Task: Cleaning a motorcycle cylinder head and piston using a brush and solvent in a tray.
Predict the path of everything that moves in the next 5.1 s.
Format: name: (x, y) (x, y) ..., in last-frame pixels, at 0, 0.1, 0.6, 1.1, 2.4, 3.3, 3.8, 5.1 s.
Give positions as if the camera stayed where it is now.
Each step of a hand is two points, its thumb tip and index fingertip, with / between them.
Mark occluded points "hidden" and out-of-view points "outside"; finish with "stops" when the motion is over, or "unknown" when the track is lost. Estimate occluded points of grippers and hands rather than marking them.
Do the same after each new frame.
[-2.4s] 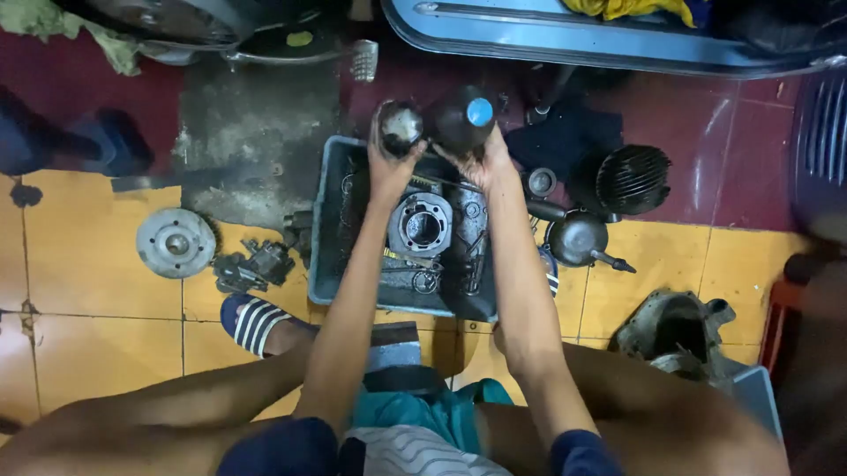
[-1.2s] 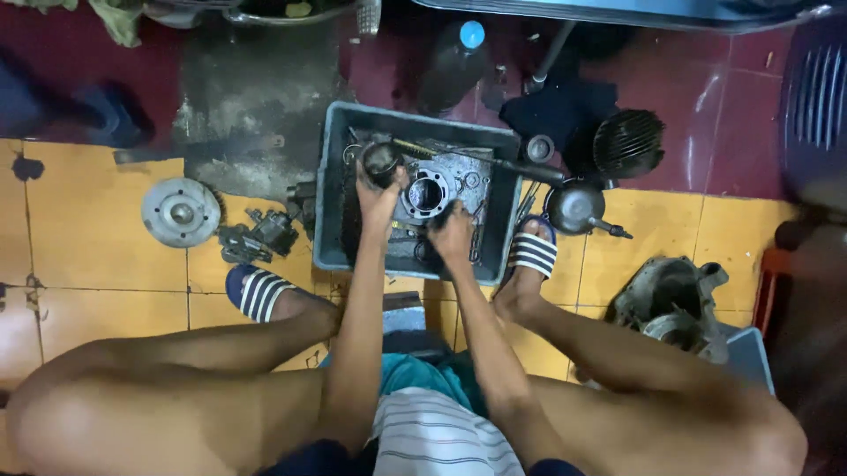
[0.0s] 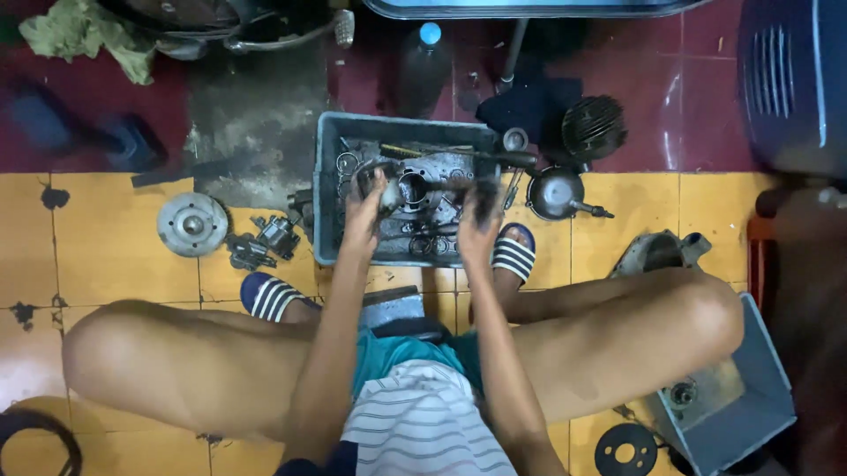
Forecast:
metal piston: (383, 189) (385, 188) (402, 193) (395, 199) (407, 191) (398, 187) (402, 193) (396, 184)
flat paintbrush: (463, 189) (476, 163) (468, 164) (442, 184) (449, 192) (454, 188) (452, 186) (469, 182)
left hand: (387, 164)/(369, 173) (383, 162)/(377, 169) (411, 209)/(394, 194) (412, 224)/(384, 193) (436, 221)/(406, 182) (403, 225)/(378, 198) (408, 229)/(381, 204) (421, 216)/(393, 177)
right hand: (463, 197)/(476, 189) (489, 172)/(527, 172) (490, 151)/(507, 134) (441, 186)/(446, 178) (448, 188)/(445, 187) (462, 187)/(451, 181) (454, 185)/(453, 186) (475, 178)/(469, 177)

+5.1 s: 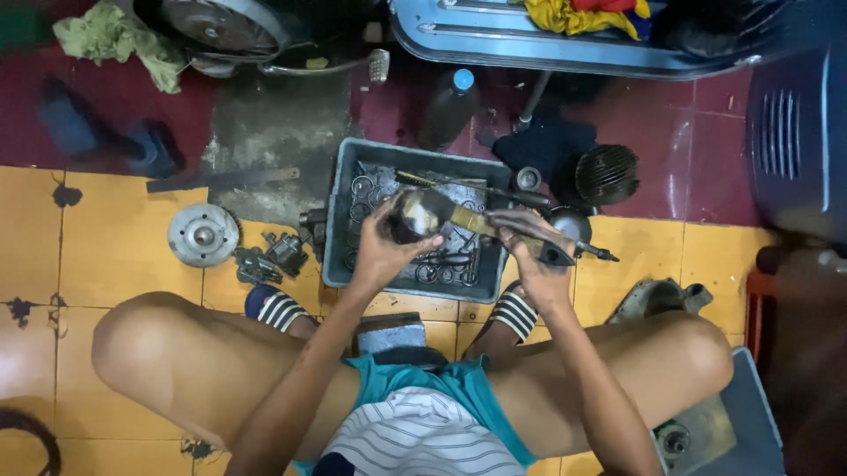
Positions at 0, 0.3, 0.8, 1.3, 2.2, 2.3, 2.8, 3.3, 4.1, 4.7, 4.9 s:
metal piston: (416, 217) (419, 215) (408, 221) (405, 226) (409, 236) (409, 235) (406, 233) (405, 227) (413, 232) stops
flat paintbrush: (492, 229) (510, 229) (496, 222) (482, 229) (458, 239) (456, 240) (458, 243) (468, 233) (470, 234) (459, 245) (465, 234)
left hand: (437, 251)/(412, 209) (444, 257)/(422, 208) (417, 263)/(392, 228) (416, 262)/(384, 226) (441, 271)/(411, 225) (441, 270)/(410, 225) (441, 263)/(410, 220) (426, 258)/(393, 219) (439, 264)/(414, 223) (415, 237)/(398, 212) (434, 251)/(407, 213)
right hand: (499, 226)/(493, 223) (510, 223)/(503, 220) (511, 224)/(507, 221) (492, 228)/(494, 222) (457, 234)/(447, 228) (458, 236)/(451, 230) (453, 240)/(452, 234) (475, 231)/(473, 223) (466, 230)/(465, 225) (459, 239)/(457, 233) (469, 233)/(462, 230)

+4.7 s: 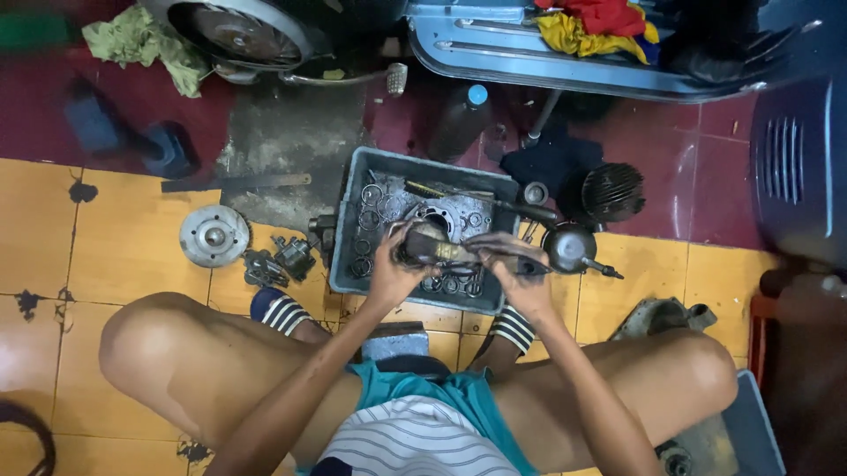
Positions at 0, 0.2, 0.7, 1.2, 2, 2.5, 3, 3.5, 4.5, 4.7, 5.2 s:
metal piston: (422, 243) (423, 240) (414, 235) (409, 232) (425, 245) (423, 246) (430, 247) (429, 251) (420, 236) (418, 240) (416, 245)
flat paintbrush: (471, 255) (478, 245) (485, 242) (489, 244) (489, 235) (482, 256) (500, 230) (475, 247) (503, 234) (499, 236) (481, 244)
left hand: (426, 246)/(410, 222) (443, 261)/(418, 223) (436, 262)/(406, 223) (429, 267)/(396, 231) (440, 279)/(415, 238) (436, 284)/(418, 242) (435, 288)/(417, 248) (452, 283)/(429, 239) (434, 268)/(413, 235) (416, 246)/(410, 238) (382, 223)/(403, 224)
right hand: (471, 249)/(469, 244) (482, 244)/(474, 241) (496, 244)/(496, 239) (501, 247)/(505, 243) (502, 240)/(497, 234) (503, 255)/(499, 251) (514, 229)/(513, 225) (479, 242)/(475, 239) (518, 231)/(515, 230) (515, 235)/(512, 231) (496, 245)/(496, 241)

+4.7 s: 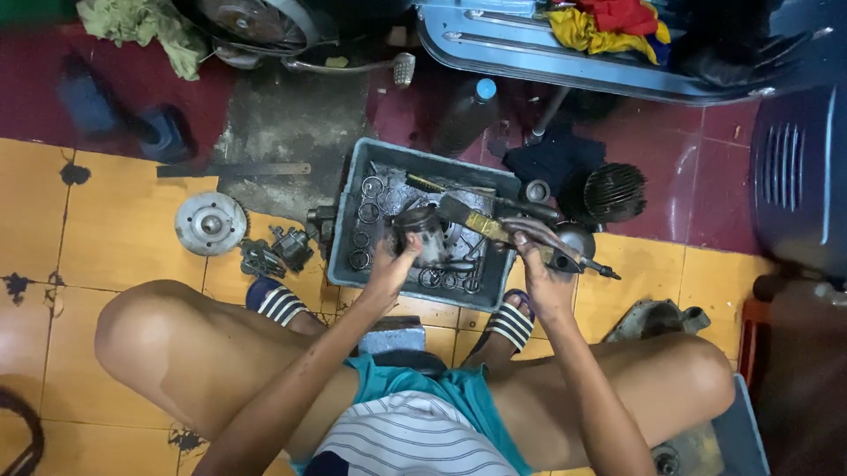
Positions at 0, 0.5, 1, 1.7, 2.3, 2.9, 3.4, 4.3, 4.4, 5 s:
flat paintbrush: (504, 234) (486, 241) (475, 247) (473, 245) (467, 249) (465, 248) (468, 242) (486, 238) (475, 247) (483, 241)
left hand: (418, 241)/(412, 232) (386, 217)/(406, 218) (391, 213)/(399, 212) (398, 212)/(407, 216) (400, 220)/(402, 223) (403, 221)/(402, 222) (408, 221)/(402, 228) (406, 228)/(404, 222) (406, 227)/(404, 219) (400, 223)/(400, 219)
right hand: (521, 233)/(518, 229) (501, 242)/(501, 239) (484, 246)/(477, 238) (482, 246)/(471, 241) (477, 251)/(468, 243) (472, 248)/(462, 239) (475, 246)/(465, 239) (489, 238)/(487, 238) (492, 253)/(492, 253) (485, 243)/(485, 247)

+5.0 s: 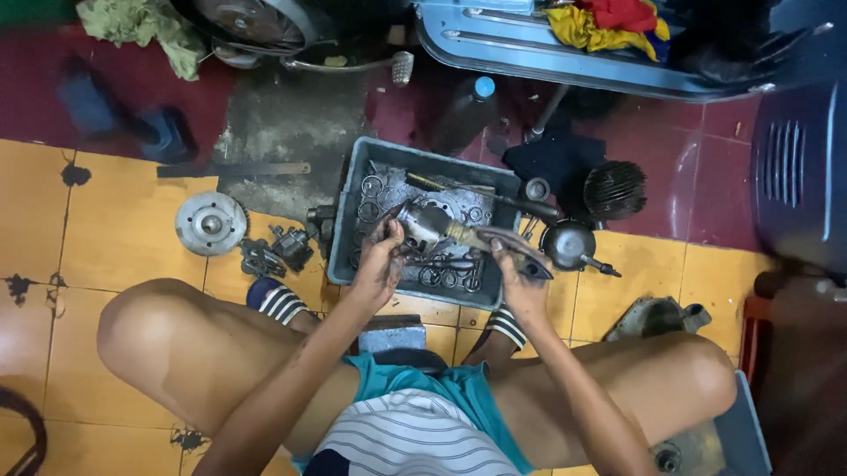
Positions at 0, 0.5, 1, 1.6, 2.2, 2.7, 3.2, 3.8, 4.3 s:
metal piston: (420, 226) (410, 225) (412, 225) (416, 227) (414, 235) (408, 239) (411, 240) (404, 236) (403, 234)
flat paintbrush: (480, 242) (473, 247) (482, 247) (486, 243) (475, 243) (478, 244) (467, 249) (471, 248) (466, 254)
left hand: (399, 224)/(398, 220) (390, 216)/(394, 218) (388, 214)/(392, 219) (395, 218)/(396, 223) (405, 232)/(398, 231) (383, 214)/(406, 221) (391, 218)/(406, 222) (377, 215)/(398, 222) (392, 211)/(393, 221)
right hand: (483, 244)/(483, 248) (479, 247)/(478, 244) (486, 248)/(486, 244) (501, 249)/(498, 249) (487, 256)/(488, 256) (489, 256)/(488, 255) (477, 255)/(471, 250) (482, 252)/(476, 250) (468, 256)/(459, 250)

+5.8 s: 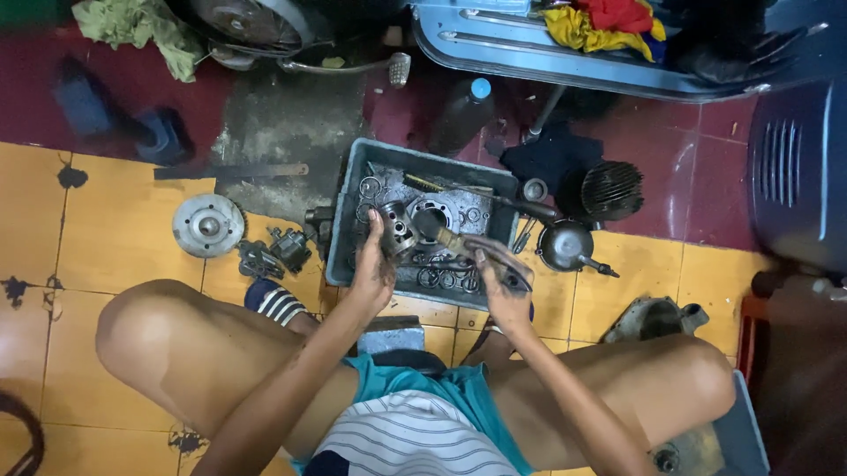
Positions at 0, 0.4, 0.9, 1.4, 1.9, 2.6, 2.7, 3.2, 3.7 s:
metal piston: (397, 229) (410, 238) stops
left hand: (377, 207)/(387, 216) (395, 221)/(397, 227) (395, 214)/(396, 225) (394, 213)/(395, 223) (380, 208)/(404, 219) (395, 211)/(395, 222) (389, 213)/(390, 227) (389, 212)/(389, 225) (379, 218)/(400, 223)
right hand: (475, 257)/(469, 253) (478, 255)/(471, 252) (481, 263)/(480, 263) (466, 255)/(458, 251) (465, 257)/(455, 252) (468, 258)/(460, 254) (470, 255)/(462, 251) (487, 256)/(486, 257) (490, 251)/(490, 256)

